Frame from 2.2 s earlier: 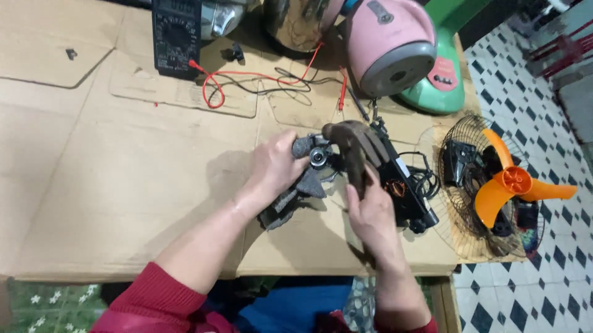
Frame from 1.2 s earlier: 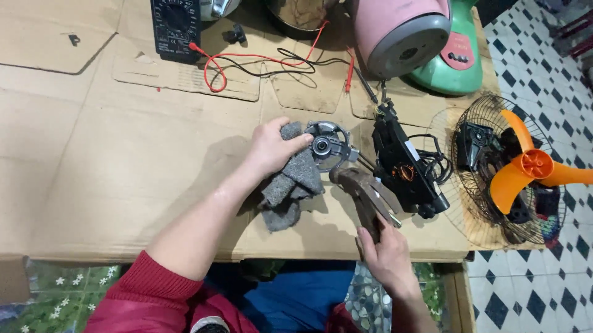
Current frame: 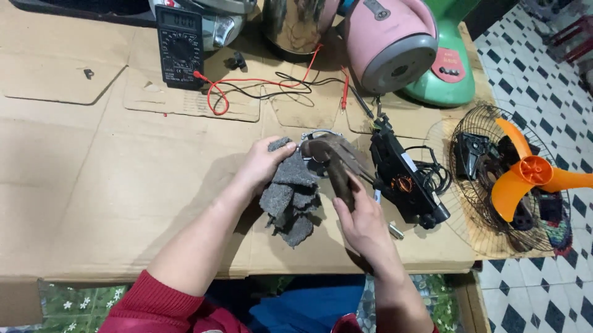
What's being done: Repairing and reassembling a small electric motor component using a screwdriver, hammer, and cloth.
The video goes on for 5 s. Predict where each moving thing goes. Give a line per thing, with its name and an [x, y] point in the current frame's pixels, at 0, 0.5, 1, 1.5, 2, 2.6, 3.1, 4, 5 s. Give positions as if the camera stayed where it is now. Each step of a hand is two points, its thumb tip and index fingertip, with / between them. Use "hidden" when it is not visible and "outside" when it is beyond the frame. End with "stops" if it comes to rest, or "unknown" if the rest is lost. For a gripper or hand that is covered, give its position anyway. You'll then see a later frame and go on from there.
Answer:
claw hammer: [341, 183] [346, 185] [345, 181] [353, 178] [371, 187] [386, 191] [371, 204] [374, 200] [360, 171]
grey cloth: [291, 192] [290, 191] [291, 193] [291, 193] [298, 203] [284, 190] [283, 184] [292, 164] [288, 163]
small electric motor: [316, 151] [317, 153] [317, 154] [320, 159] [327, 171] [315, 146] [318, 165] [312, 167] [312, 168]
left hand: [299, 146]/[294, 148] [296, 147]/[292, 148] [298, 149]/[294, 151] [299, 151]/[295, 150] [321, 180]/[311, 168] [300, 154]/[302, 165] [285, 175]/[297, 161] [303, 173]/[302, 141] [302, 170]/[294, 142]
right hand: [335, 202]/[346, 173] [342, 205]/[351, 177] [341, 200]/[350, 177] [350, 199]/[359, 173] [367, 209]/[375, 184] [378, 208]/[389, 178] [364, 223]/[373, 196] [369, 220]/[377, 192] [357, 188]/[356, 157]

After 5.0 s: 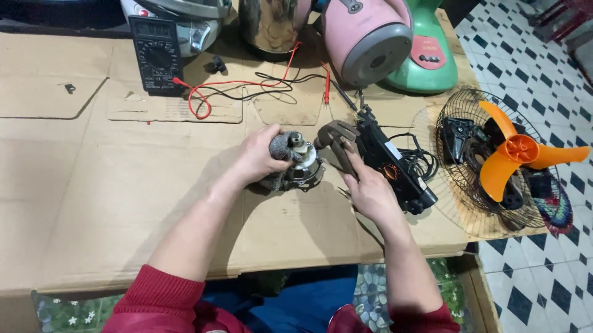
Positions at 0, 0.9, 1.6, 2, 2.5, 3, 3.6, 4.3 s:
claw hammer: [348, 162] [337, 212] [368, 193] [357, 178] [354, 206] [349, 216] [344, 217] [347, 220]
grey cloth: [279, 159] [280, 159] [288, 154] [289, 167] [300, 181] [294, 182] [277, 170] [285, 139]
small electric motor: [303, 163] [304, 160] [304, 169] [306, 171] [304, 185] [302, 185] [299, 174] [299, 165]
left hand: [293, 165]/[283, 138] [290, 163]/[285, 138] [302, 162]/[303, 130] [309, 157]/[307, 142] [304, 151]/[299, 153] [304, 153]/[306, 145] [294, 165]/[299, 148] [306, 141]/[335, 113]
right hand: [347, 178]/[344, 148] [338, 233]/[340, 206] [365, 212]/[372, 182] [352, 198]/[357, 167] [355, 230]/[355, 202] [349, 236]/[351, 207] [345, 238]/[347, 211] [345, 238]/[346, 212]

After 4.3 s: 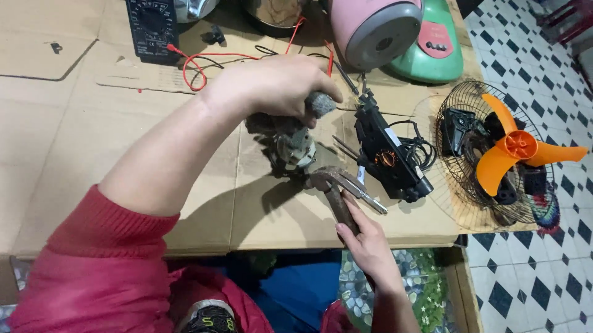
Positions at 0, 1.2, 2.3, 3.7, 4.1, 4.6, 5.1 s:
claw hammer: [342, 211] [349, 180] [341, 180] [347, 220] [341, 229] [337, 198] [333, 186]
grey cloth: [283, 122] [293, 136] [301, 134] [297, 118] [295, 140] [274, 147] [270, 149]
small electric motor: [296, 151] [298, 145] [302, 145] [289, 146] [287, 148] [270, 154] [271, 155]
left hand: [304, 126]/[337, 98] [312, 129]/[306, 116] [330, 124]/[318, 113] [285, 135]/[326, 113] [286, 146]/[314, 136] [290, 124]/[284, 116] [310, 132]/[295, 116]
right hand: [339, 228]/[341, 202] [346, 200]/[353, 169] [337, 203]/[347, 172] [348, 241]/[350, 212] [343, 250]/[344, 222] [333, 213]/[338, 187] [331, 207]/[336, 179]

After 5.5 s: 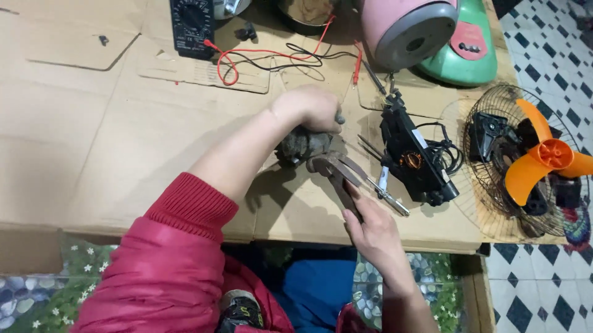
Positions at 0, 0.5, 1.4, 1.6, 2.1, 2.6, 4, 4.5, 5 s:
claw hammer: [346, 194] [327, 186] [314, 185] [307, 181] [524, 171] [498, 159] [467, 169] [466, 174] [466, 174]
grey cloth: [304, 143] [308, 139] [310, 140] [308, 141] [296, 141] [297, 144] [321, 131] [325, 130] [325, 153]
small electric motor: [301, 153] [304, 152] [307, 151] [307, 150] [302, 155] [303, 154] [311, 154] [308, 155] [314, 167]
left hand: [338, 133]/[328, 121] [344, 128]/[338, 122] [347, 128]/[341, 123] [344, 126]/[337, 123] [341, 130]/[332, 125] [339, 130]/[337, 123] [340, 133]/[340, 100] [327, 142]/[327, 98] [327, 147]/[346, 129]
right hand: [343, 210]/[345, 186] [329, 207]/[326, 188] [313, 208]/[314, 189] [310, 204]/[311, 184] [494, 192]/[524, 156] [486, 172]/[498, 149] [460, 189]/[478, 172] [475, 225]/[497, 213] [388, 195]/[391, 187]

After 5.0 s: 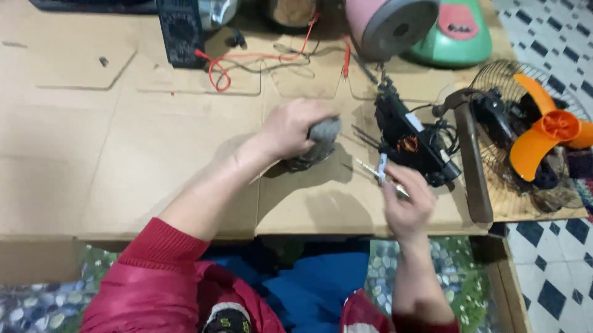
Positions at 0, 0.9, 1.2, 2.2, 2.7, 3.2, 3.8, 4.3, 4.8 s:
grey cloth: [317, 141] [286, 154] [282, 147] [298, 155] stops
small electric motor: [308, 155] [312, 150] [319, 151] [326, 152] [326, 153] [328, 154] [327, 149] stops
clear tester screwdriver: [386, 180] [373, 180] [392, 188] [423, 166] hidden hidden [360, 152] [359, 152] [359, 163]
left hand: [319, 135]/[335, 114] [294, 182]/[298, 130] [301, 174]/[301, 122] [303, 176]/[319, 124] [297, 170]/[317, 125] [297, 174]/[320, 129] stops
right hand: [385, 178]/[387, 169] [376, 190]/[383, 178] [386, 190]/[390, 183] [416, 167]/[417, 154] [391, 241]/[382, 232] [372, 213]/[404, 224] [336, 150]/[352, 144] [333, 151]/[345, 145] [334, 163]/[336, 156]

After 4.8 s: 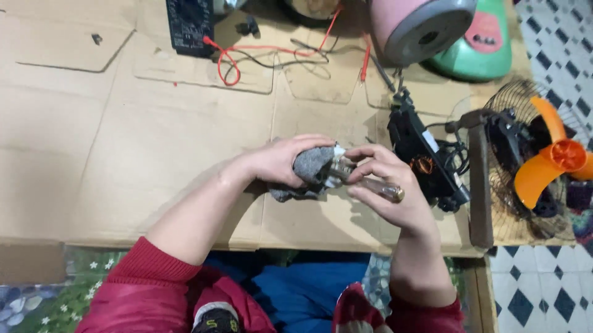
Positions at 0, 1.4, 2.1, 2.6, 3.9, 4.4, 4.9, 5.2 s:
grey cloth: [309, 169] [285, 132] [278, 170] [280, 164] [276, 174] [278, 150] [272, 185] [276, 187]
small electric motor: [337, 167] [326, 170] [322, 170] [325, 182] [317, 184] [312, 181] stops
clear tester screwdriver: [372, 186] [405, 170] [405, 157] [407, 179] [397, 186] [393, 182] stops
left hand: [301, 185]/[332, 143] [290, 144]/[304, 96] [289, 184]/[308, 139] [286, 178]/[306, 137] [268, 174]/[281, 158] [267, 175]/[269, 166] [275, 178]/[286, 138] [289, 176]/[296, 149]
right hand: [348, 187]/[351, 180] [341, 177]/[337, 156] [338, 172]/[327, 167] [345, 208]/[335, 198] [335, 201]/[320, 194] [330, 194]/[315, 185] [331, 198]/[315, 190] [331, 201]/[316, 193]

